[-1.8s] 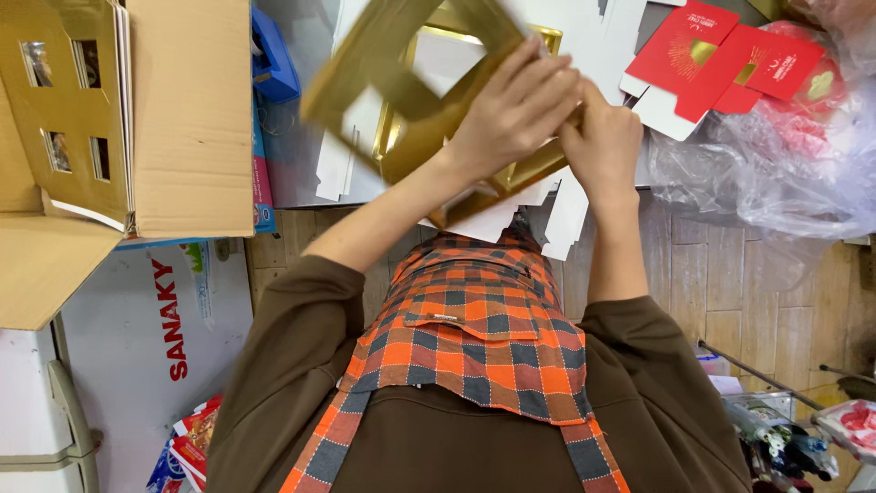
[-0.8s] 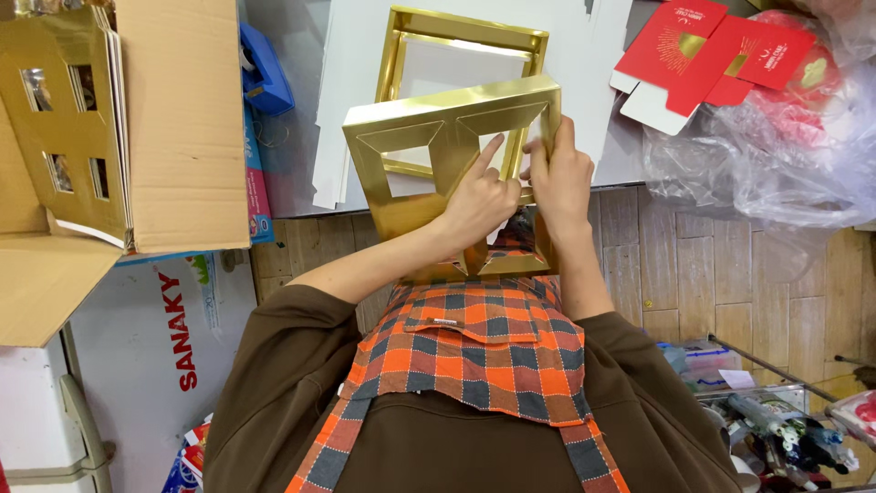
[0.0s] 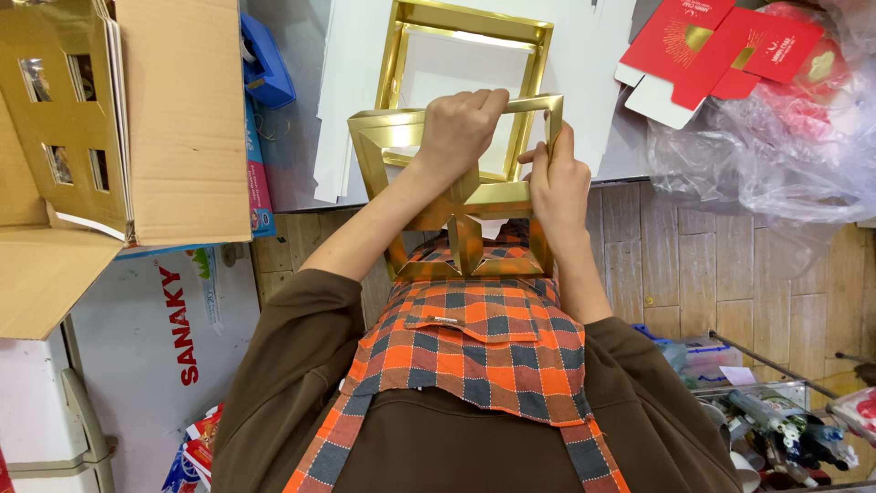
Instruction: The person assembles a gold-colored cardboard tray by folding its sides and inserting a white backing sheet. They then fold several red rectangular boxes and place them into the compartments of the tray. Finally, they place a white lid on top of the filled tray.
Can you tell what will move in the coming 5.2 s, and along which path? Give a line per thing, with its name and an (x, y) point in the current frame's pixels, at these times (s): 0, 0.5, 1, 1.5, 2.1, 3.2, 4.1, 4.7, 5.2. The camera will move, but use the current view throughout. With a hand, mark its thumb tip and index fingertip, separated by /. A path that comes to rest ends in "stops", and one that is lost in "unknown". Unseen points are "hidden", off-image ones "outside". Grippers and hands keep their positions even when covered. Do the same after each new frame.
gold four-compartment divider insert: (460, 189) (501, 125) (478, 125) (434, 134) (435, 192) (440, 166) (423, 118) (450, 194) (448, 185)
left hand: (493, 104)/(499, 92) (515, 134)/(466, 87) (496, 119)/(470, 96) (477, 122)/(473, 123) (490, 190)/(489, 194) (515, 109)/(512, 106) (488, 125)/(464, 129) (491, 200)/(486, 165) (495, 202)/(486, 193)
right hand: (542, 145)/(547, 120) (572, 134)/(588, 112) (540, 154)/(555, 134) (510, 180)/(511, 198) (515, 133)/(515, 132) (510, 140)/(547, 61) (505, 156)/(501, 150) (521, 147)/(529, 127) (494, 164)/(536, 114)

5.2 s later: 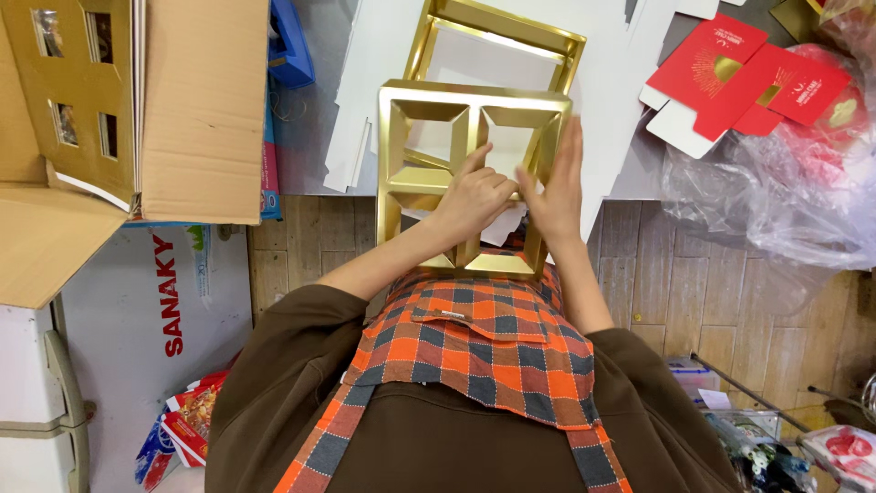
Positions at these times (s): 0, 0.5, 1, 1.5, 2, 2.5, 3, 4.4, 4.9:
gold four-compartment divider insert: (469, 182) (478, 191) (461, 96) (469, 76) (465, 83) (467, 84) (474, 75) (453, 77) (453, 77)
gold square tray frame: (490, 79) (490, 79) (490, 79) (470, 81) (465, 79) (466, 76) (457, 77) stops
red mooncake box: (705, 78) (705, 78) (705, 78) (705, 78) (705, 78) (705, 78) (705, 78) (596, 173) (556, 138)
left hand: (512, 204)/(505, 194) (416, 265)/(402, 186) (396, 149)/(379, 108) (411, 134)/(394, 99) (413, 139)/(404, 126) (452, 160)/(460, 100) (462, 131)/(449, 114) (621, 200)/(617, 112) (519, 155)/(516, 113)
right hand: (519, 166)/(570, 121) (519, 266)/(555, 187) (519, 186)/(552, 93) (512, 172)/(543, 115) (497, 158)/(515, 130) (484, 156)/(500, 118) (622, 107)/(681, 91) (607, 202)/(597, 162) (579, 161)/(574, 141)

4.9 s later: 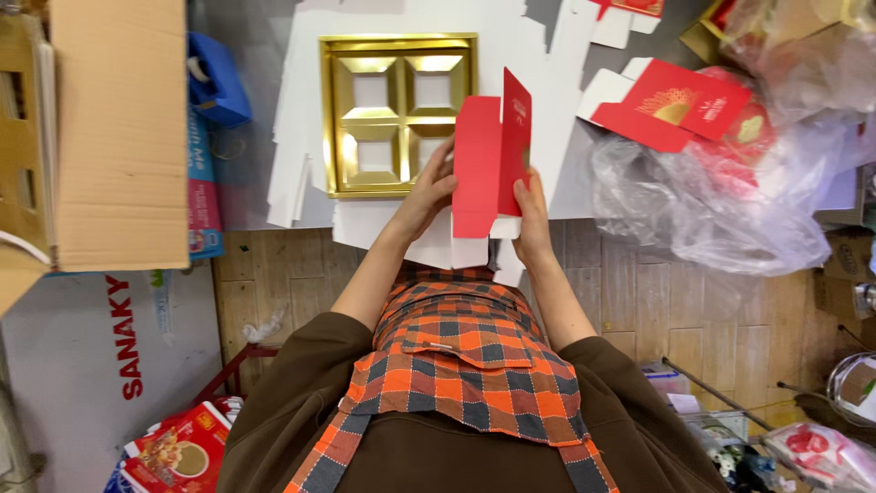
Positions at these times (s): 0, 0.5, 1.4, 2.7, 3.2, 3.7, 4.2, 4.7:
red mooncake box: (493, 162) (428, 164) (413, 197) (429, 259) (420, 255) stops
left hand: (453, 182)/(454, 140) (386, 197)/(359, 124) (391, 186)/(374, 144) (402, 222)/(406, 216) (397, 234)/(393, 212) (388, 226)/(392, 206) (389, 225)/(393, 213) (389, 228)/(389, 215)
right hand: (514, 183)/(512, 163) (430, 194)/(467, 147) (473, 174)/(467, 143) (440, 217)/(441, 214) (437, 220)/(429, 205) (445, 210)/(443, 208) (440, 211)/(440, 207) (427, 227)/(432, 206)

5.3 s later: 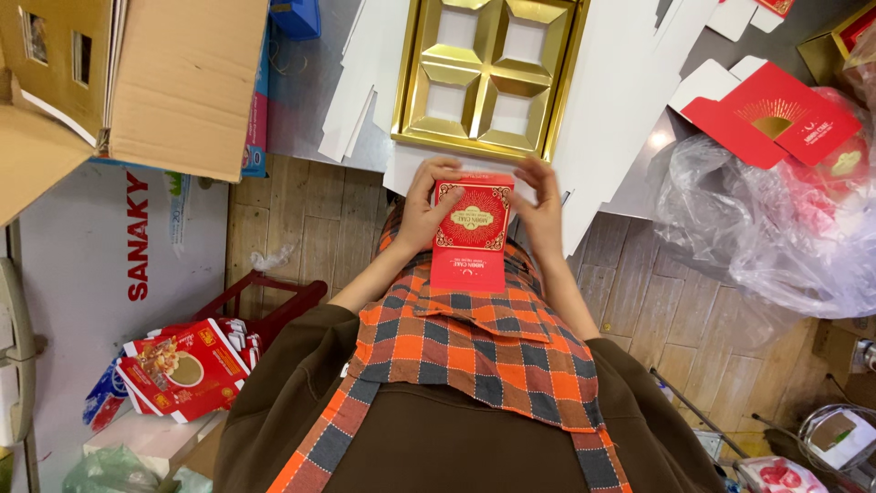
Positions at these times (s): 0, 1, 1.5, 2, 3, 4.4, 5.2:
red mooncake box: (472, 219) (508, 199) (509, 201) (509, 205) (480, 166) (449, 26) (463, 19)
left hand: (461, 189)/(458, 179) (493, 172)/(483, 165) (513, 197)/(515, 164) (505, 174)/(526, 156) (446, 212)/(452, 79) (422, 126)/(408, 60) (470, 81)/(462, 12)
right hand: (509, 190)/(519, 166) (551, 180)/(542, 166) (526, 187)/(578, 134) (539, 183)/(570, 137) (506, 236)/(525, 188) (458, 58)/outside (490, 5)/outside

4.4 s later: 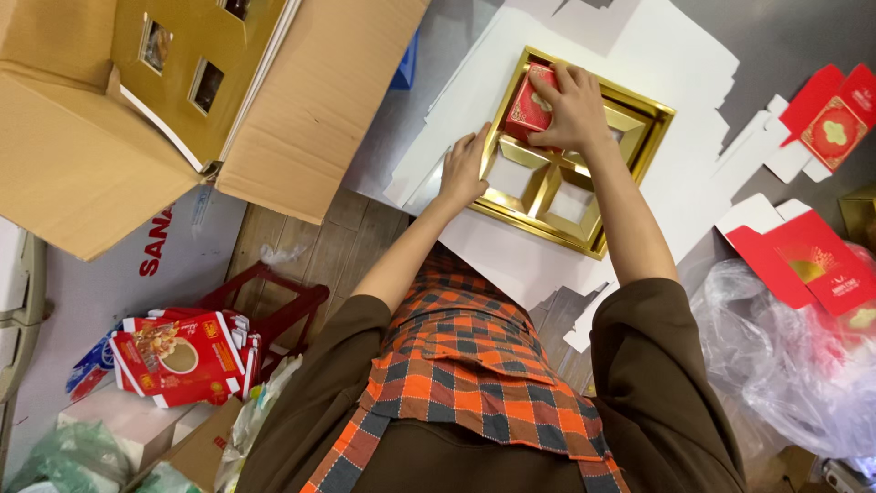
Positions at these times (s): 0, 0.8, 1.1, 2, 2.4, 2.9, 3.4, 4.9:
red mooncake box: (534, 104) (559, 103) (558, 107) (556, 107) (560, 103) (556, 106) (566, 109) (585, 147)
red mooncake box: (801, 260) (801, 260) (801, 260) (801, 260) (801, 260) (801, 260) (801, 260) (692, 279)
left hand: (480, 183)/(485, 123) (543, 160)/(556, 103) (564, 155)/(581, 107) (555, 150)/(569, 132) (559, 154)/(582, 109) (549, 158)/(579, 113) (571, 142)/(585, 99) (670, 312)/(676, 287)
right hand: (535, 135)/(535, 72) (581, 100)/(600, 87) (566, 140)/(583, 140) (556, 152)/(585, 131) (565, 130)/(566, 130) (566, 126)/(565, 126) (591, 147)/(603, 135) (689, 345)/(798, 284)

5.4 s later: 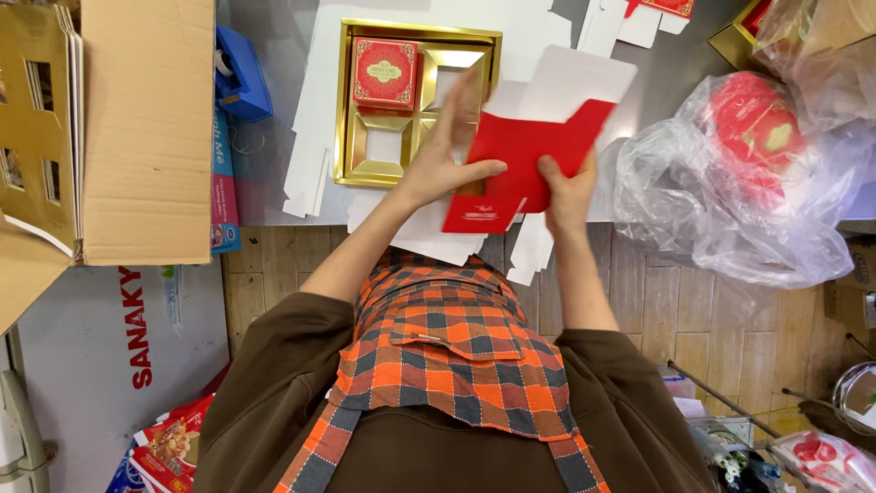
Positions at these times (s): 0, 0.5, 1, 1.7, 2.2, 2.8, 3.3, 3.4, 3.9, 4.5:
red mooncake box: (531, 153) (479, 210) (478, 220) (483, 233) (454, 198) (469, 214) (471, 209) (465, 212) (466, 213) (473, 213)
left hand: (502, 168)/(469, 73) (466, 158)/(451, 162) (467, 190)/(457, 183) (470, 218)/(486, 169) (387, 134)/(448, 152) (454, 183)/(445, 178) (458, 192)/(449, 178) (460, 183)/(444, 184) (456, 177)/(464, 157) (466, 201)/(481, 156)
right hand: (543, 156)/(569, 127) (513, 175)/(513, 169) (494, 188)/(521, 159) (502, 180)/(513, 150) (474, 234)/(490, 185) (492, 188)/(493, 174) (491, 181)/(518, 152) (484, 187)/(516, 147) (483, 190)/(506, 142) (491, 181)/(491, 159)

